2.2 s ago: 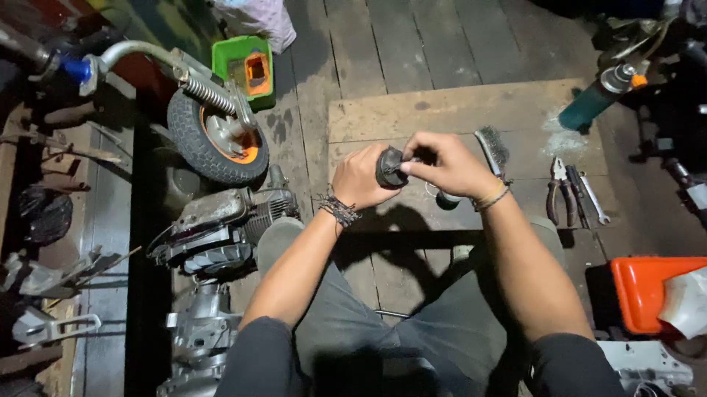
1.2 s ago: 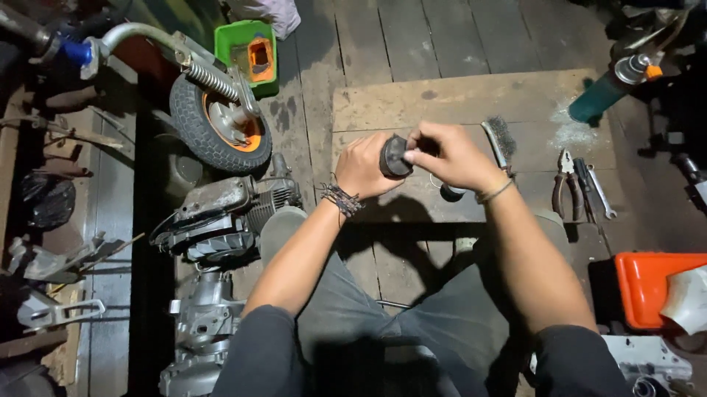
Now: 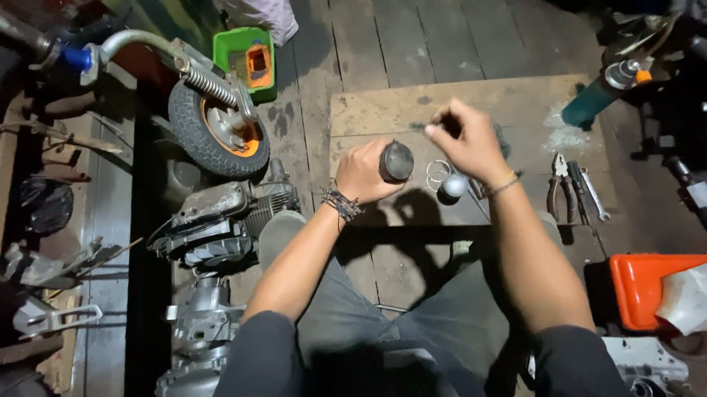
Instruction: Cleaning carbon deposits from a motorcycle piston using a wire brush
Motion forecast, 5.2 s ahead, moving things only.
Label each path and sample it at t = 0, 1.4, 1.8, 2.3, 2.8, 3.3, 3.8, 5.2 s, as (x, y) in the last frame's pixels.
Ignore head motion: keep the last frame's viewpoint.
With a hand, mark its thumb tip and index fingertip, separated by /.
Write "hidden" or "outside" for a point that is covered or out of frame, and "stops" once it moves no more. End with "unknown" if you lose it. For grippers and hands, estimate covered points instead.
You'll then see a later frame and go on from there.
small dark-handled scraper: (443, 127) (430, 139) (420, 150) (432, 125) (427, 145) (435, 126) (425, 153) (428, 140)
right hand: (428, 130)/(432, 122) (418, 145)/(418, 135) (405, 161)/(405, 149) (419, 131)/(425, 123) (414, 152)/(414, 142) (423, 134)/(430, 125) (412, 164)/(411, 153) (413, 149)/(415, 140)

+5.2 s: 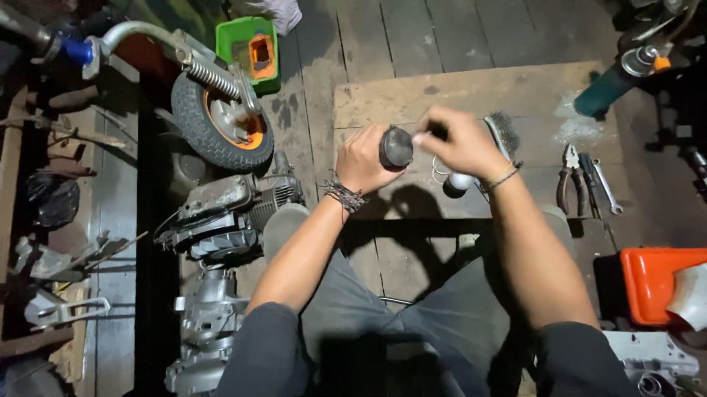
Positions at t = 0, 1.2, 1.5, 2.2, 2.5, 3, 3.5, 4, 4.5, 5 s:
dark carbon-coated piston: (395, 148) (438, 147) (431, 140) (384, 130) (381, 138) (390, 140) (395, 145) stops
small dark-handled scraper: (433, 131) hidden hidden (441, 109) (415, 120) (411, 133) (418, 142) stops
left hand: (405, 161)/(391, 135) (441, 167)/(430, 137) (435, 160)/(425, 133) (401, 146)/(380, 116) (396, 154)/(378, 125) (407, 151)/(391, 126) (408, 151)/(395, 133) (407, 152)/(394, 131) (405, 159)/(395, 129) (409, 157)/(399, 133)
right hand: (418, 141)/(420, 131) (503, 177)/(502, 171) (480, 175)/(491, 172) (435, 116)/(425, 98) (405, 123)/(400, 114) (401, 131)/(398, 130) (406, 140)/(407, 139) stops

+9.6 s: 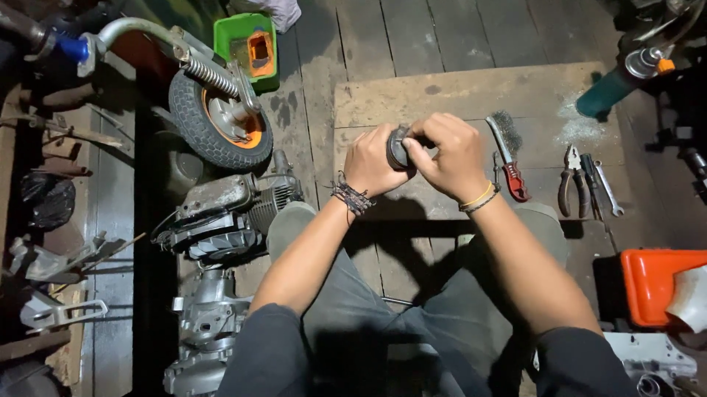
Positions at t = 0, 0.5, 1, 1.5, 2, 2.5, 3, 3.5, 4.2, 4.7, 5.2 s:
left hand: (410, 151)/(401, 136) (408, 165)/(399, 134) (410, 156)/(399, 136) (407, 164)/(398, 137) (409, 165)/(396, 136) (410, 158)/(397, 135) (409, 165)/(401, 134) (410, 164)/(399, 134) (409, 153)/(396, 135) (412, 163)/(395, 140) (408, 165)/(395, 137)

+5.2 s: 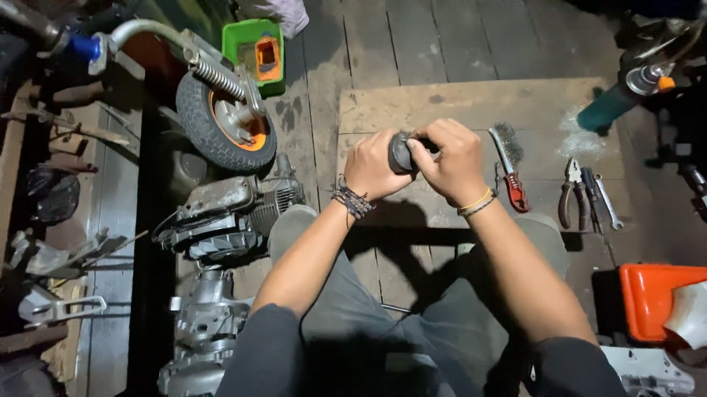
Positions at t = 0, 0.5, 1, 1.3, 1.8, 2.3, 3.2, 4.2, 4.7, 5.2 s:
left hand: (411, 171)/(399, 143) (407, 168)/(399, 142) (411, 166)/(399, 142) (413, 171)/(399, 144) (411, 156)/(399, 140) (410, 171)/(402, 141) (413, 163)/(401, 141) (411, 159)/(398, 139) (407, 171)/(399, 141) (412, 168)/(400, 139)

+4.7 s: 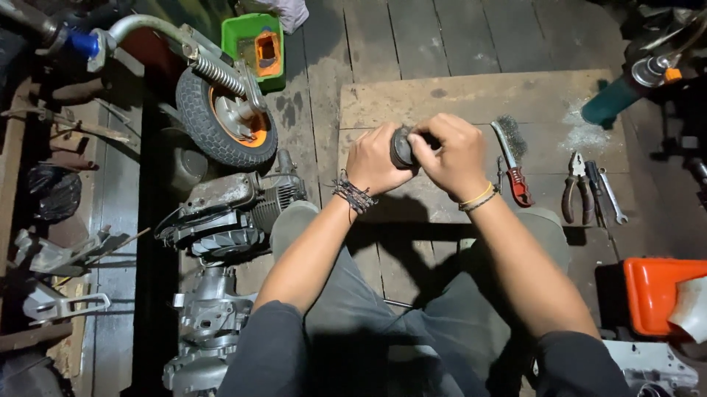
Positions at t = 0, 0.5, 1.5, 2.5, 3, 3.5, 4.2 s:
left hand: (409, 166)/(401, 135) (414, 163)/(402, 133) (411, 151)/(402, 134) (416, 164)/(404, 135) (412, 157)/(401, 136) stops

